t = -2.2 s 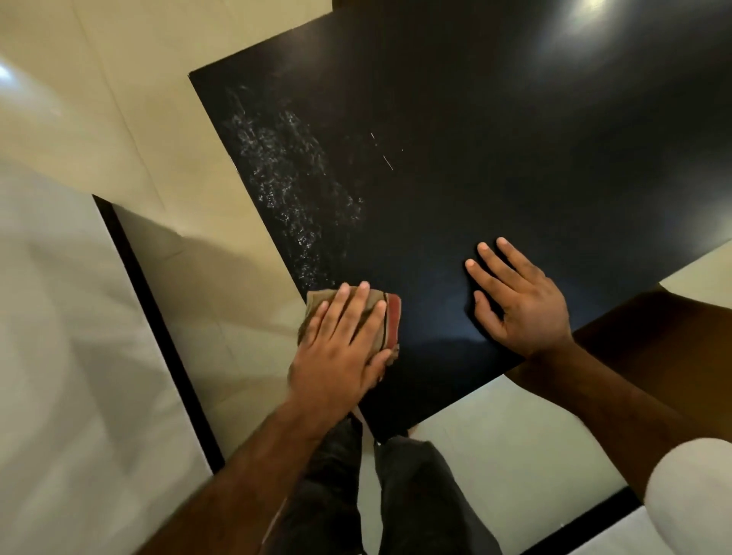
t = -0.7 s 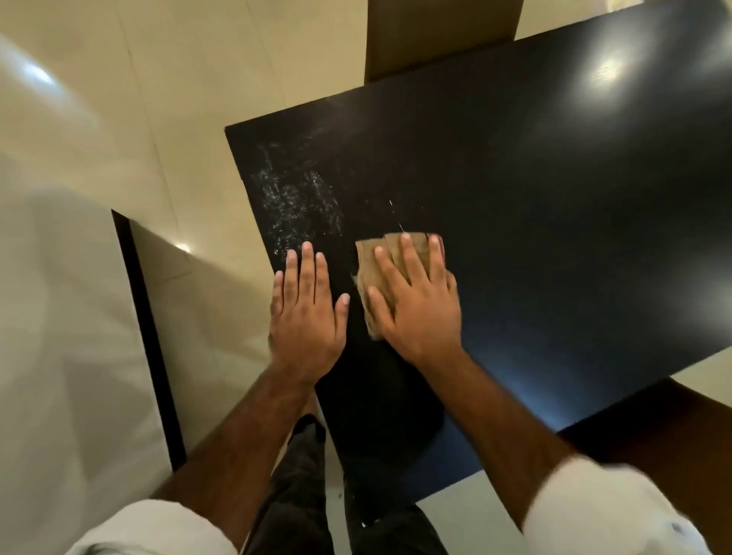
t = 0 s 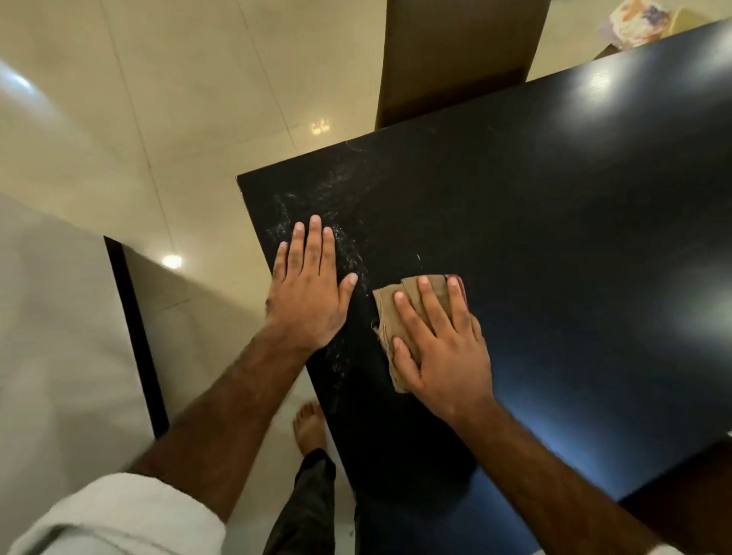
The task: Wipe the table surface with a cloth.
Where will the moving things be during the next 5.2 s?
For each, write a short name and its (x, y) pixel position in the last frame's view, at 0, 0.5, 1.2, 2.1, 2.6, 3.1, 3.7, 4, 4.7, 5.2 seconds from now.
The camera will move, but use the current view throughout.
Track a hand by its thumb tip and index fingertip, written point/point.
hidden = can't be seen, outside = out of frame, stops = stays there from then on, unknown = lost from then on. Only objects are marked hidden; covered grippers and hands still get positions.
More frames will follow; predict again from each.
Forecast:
brown cloth with red stripe: (419, 326) (379, 181) (470, 125) (334, 172) (289, 203) (313, 232) (369, 271) (418, 339) (406, 468) outside
left hand: (348, 271)/(319, 229) (347, 275)/(322, 232) (345, 272)/(318, 232) (371, 191)/(354, 151) (325, 226)/(305, 186) (353, 250)/(333, 207) (409, 295)/(395, 250) (457, 373)/(449, 322) (447, 524)/(435, 448) outside
right hand: (399, 342)/(406, 295) (361, 192)/(365, 153) (449, 120)/(470, 93) (430, 184)/(433, 156) (431, 183)/(437, 157) (431, 190)/(434, 162) (492, 307)/(489, 277) (507, 307)/(497, 277) (502, 381)/(495, 336) outside

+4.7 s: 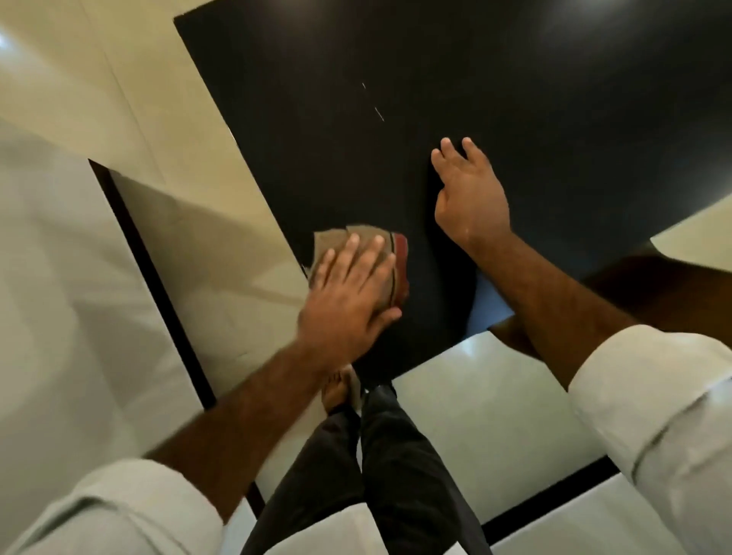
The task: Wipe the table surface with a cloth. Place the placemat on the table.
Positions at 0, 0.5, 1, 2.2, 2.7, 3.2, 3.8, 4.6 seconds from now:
brown cloth with red stripe: (359, 266) outside hidden outside outside outside outside outside
left hand: (396, 306)/(385, 249) (406, 446)/(423, 399) outside outside outside outside outside outside
right hand: (447, 188)/(440, 148) (474, 407)/(463, 363) outside outside outside outside outside outside

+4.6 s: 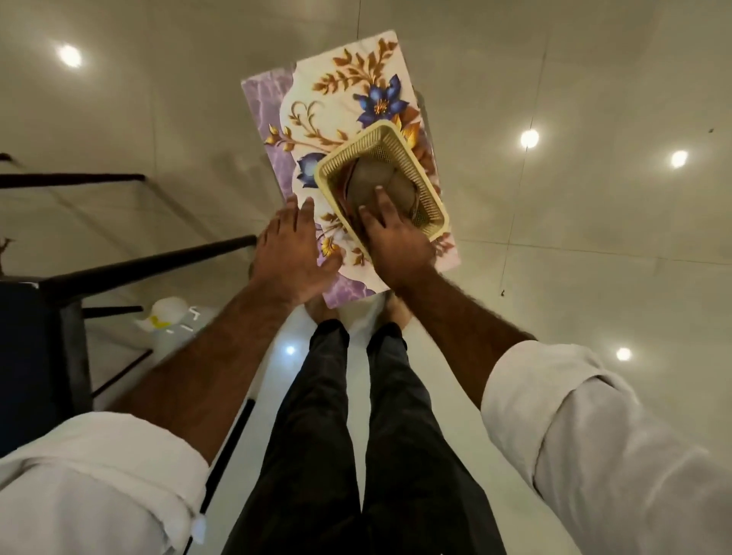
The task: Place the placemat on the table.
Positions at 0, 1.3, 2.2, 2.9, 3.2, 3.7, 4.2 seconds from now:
brown cloth with red stripe: (377, 190) (388, 203) (388, 203) hidden hidden hidden hidden
yellow plastic basket: (381, 190) (365, 198) (339, 205) hidden hidden hidden outside
purple floral placemat: (347, 166) (346, 169) (510, 59) (364, 204) (364, 212) (216, 170) outside
left hand: (340, 250)/(304, 198) (329, 213)/(326, 216) (303, 219)/(302, 215) unknown
right hand: (372, 244)/(369, 209) (430, 236)/(451, 236) (607, 140)/(609, 129) (495, 256)/(488, 249) (497, 259)/(490, 255) (482, 295)/(466, 285) outside

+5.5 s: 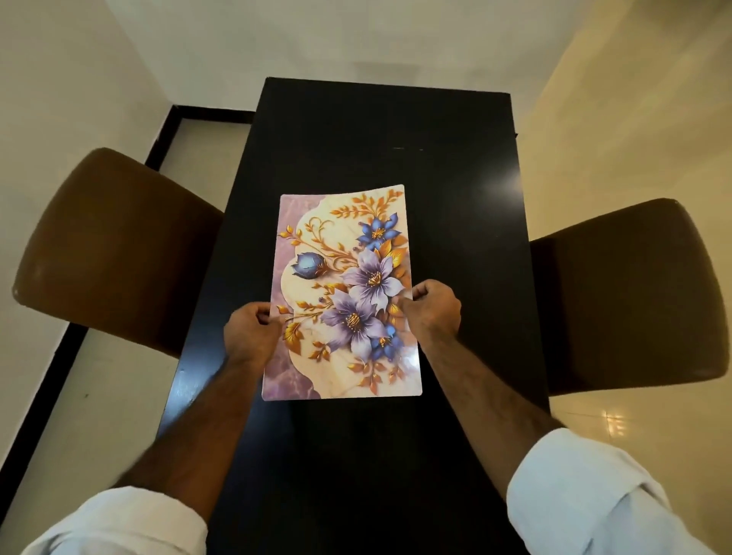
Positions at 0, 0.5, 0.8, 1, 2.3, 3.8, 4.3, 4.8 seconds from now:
purple floral placemat: (343, 292) (345, 291) (342, 288) (335, 284) (457, 283) (465, 283) stops
purple floral placemat: hidden hidden (390, 223) (390, 223) (390, 223) (390, 223) (326, 290) (312, 291)
left hand: (279, 318)/(276, 313) (284, 316)/(270, 306) (283, 315)/(270, 305) (278, 314)/(267, 303) (397, 273)/(388, 271) (392, 270)/(385, 275) (292, 318)/(238, 317) (272, 307)/(238, 315)
right hand: (402, 296)/(410, 299) (399, 305)/(417, 295) (404, 303)/(406, 297) (400, 312)/(399, 306) (528, 298)/(534, 296) (532, 299)/(542, 300) (335, 363)/(351, 335) (302, 369)/(335, 338)

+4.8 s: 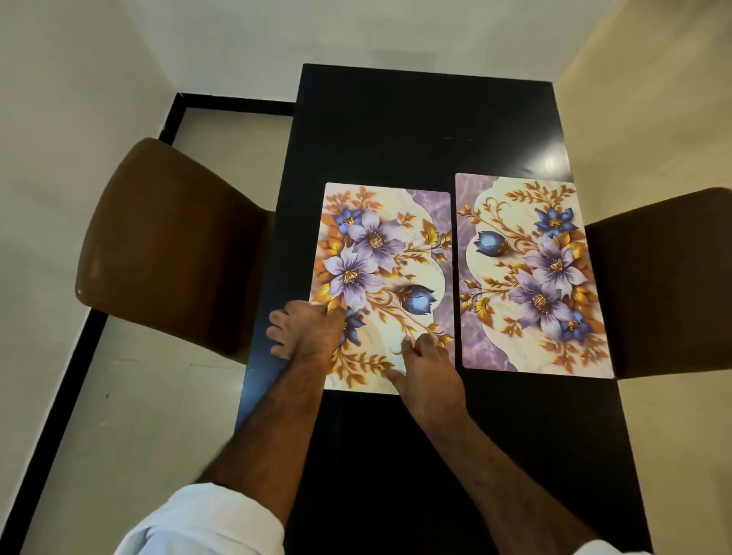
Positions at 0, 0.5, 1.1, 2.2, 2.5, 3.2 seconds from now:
purple floral placemat: (383, 286) (337, 283) (332, 270) (336, 259) stops
left hand: (342, 304)/(303, 312) (283, 288)/(269, 290) (264, 272)/(260, 269) (267, 265)/(260, 261) stops
right hand: (383, 366)/(407, 333) (392, 306)/(418, 293) (388, 280)/(405, 269) (387, 270)/(407, 255) stops

